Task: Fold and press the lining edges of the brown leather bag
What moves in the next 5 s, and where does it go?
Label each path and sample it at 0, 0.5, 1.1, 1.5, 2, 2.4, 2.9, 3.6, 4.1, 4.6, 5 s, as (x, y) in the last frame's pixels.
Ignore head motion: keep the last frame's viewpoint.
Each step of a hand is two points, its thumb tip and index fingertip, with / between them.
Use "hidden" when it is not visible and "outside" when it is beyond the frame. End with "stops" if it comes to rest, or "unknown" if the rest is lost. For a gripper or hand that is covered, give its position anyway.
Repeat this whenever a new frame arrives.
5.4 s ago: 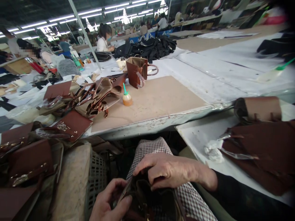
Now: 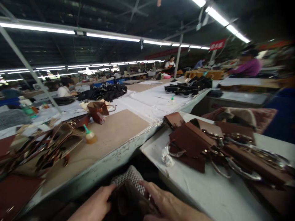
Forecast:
brown leather bag with olive lining: (130, 203) (129, 218) (133, 205) (132, 204) (134, 204) (135, 207) (135, 209) (140, 205) (141, 206) (143, 205) (142, 207)
left hand: (114, 201)/(120, 198) (115, 211)/(119, 192) (122, 200)/(120, 203) (121, 188)/(115, 194) (123, 183)/(115, 188) (123, 185)/(124, 183) (123, 190)/(125, 190) (122, 196)/(124, 186) (124, 188)/(123, 190) (123, 186)/(122, 190) (122, 186)/(116, 192)
right hand: outside/(135, 189) (148, 195)/(142, 178) (147, 190)/(142, 188) (144, 187)/(146, 194) (145, 183)/(142, 179) (144, 184)/(144, 177) unknown

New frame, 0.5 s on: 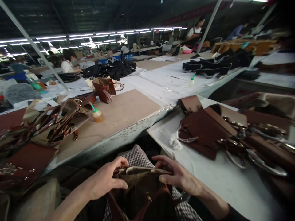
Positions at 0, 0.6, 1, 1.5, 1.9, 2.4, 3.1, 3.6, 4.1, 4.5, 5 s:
brown leather bag with olive lining: (140, 195) (143, 184) (142, 183) (144, 182) (144, 184) (145, 187) (150, 184) (151, 185) (154, 185) (152, 186) (147, 186)
left hand: (125, 188)/(129, 171) (131, 178)/(130, 180) (131, 166)/(124, 171) (132, 162)/(124, 165) (133, 164)/(133, 161) (133, 169)/(134, 168) (132, 175)/(133, 165) (133, 166)/(132, 169) (133, 165)/(132, 169) (132, 164)/(125, 169) (129, 174)/(129, 169)
right hand: (160, 178)/(153, 160) (158, 172)/(153, 170) (155, 169)/(157, 176) (156, 165)/(152, 161) (155, 166)/(155, 158) unknown

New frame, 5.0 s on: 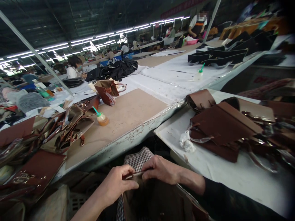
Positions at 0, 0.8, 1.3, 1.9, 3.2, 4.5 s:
brown leather bag with olive lining: (159, 200) (157, 202) (153, 201) (152, 200) (144, 217) outside
left hand: (137, 185)/(137, 179) (134, 181)/(136, 186) (131, 188)/(130, 191) (127, 196)/(136, 186) outside/(126, 216) outside
right hand: (145, 179)/(147, 182) (147, 179)/(143, 182) (136, 180)/(140, 182) (137, 173)/(135, 177) (140, 186)/(141, 191) (134, 220)/(113, 194)

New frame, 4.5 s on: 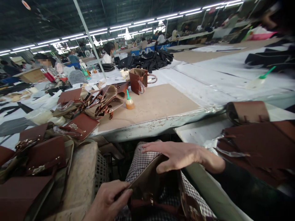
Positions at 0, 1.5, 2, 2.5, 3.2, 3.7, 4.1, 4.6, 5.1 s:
brown leather bag with olive lining: (159, 192) hidden (160, 168) (153, 168) (155, 172) (153, 170) (152, 170) (154, 176) (155, 179)
right hand: (159, 175)/(142, 155) (221, 183)/(211, 176) (154, 153)/(155, 151) (154, 153)/(158, 152) (151, 150)/(153, 151) (150, 149)/(152, 150) (149, 148)/(145, 144) (148, 151)/(147, 156) (147, 152)/(144, 155)

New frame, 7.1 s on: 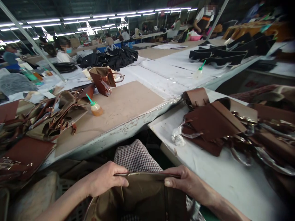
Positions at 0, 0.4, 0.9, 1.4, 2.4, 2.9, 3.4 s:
brown leather bag with olive lining: (137, 198) (136, 204) (143, 201) (145, 201) (148, 204) (146, 207) (137, 203)
left hand: (130, 184)/(133, 186) (127, 191)/(137, 182) (132, 196)/(134, 186) (140, 194)/(136, 186) (150, 186)/(139, 193) (145, 190)/(139, 190) (129, 184)/(128, 189)
right hand: (165, 183)/(155, 179) (162, 186)/(155, 183) (164, 186)/(168, 196) (164, 191)/(164, 195) (162, 187)/(162, 196) (153, 191)/(154, 195) (149, 188)/(153, 193)

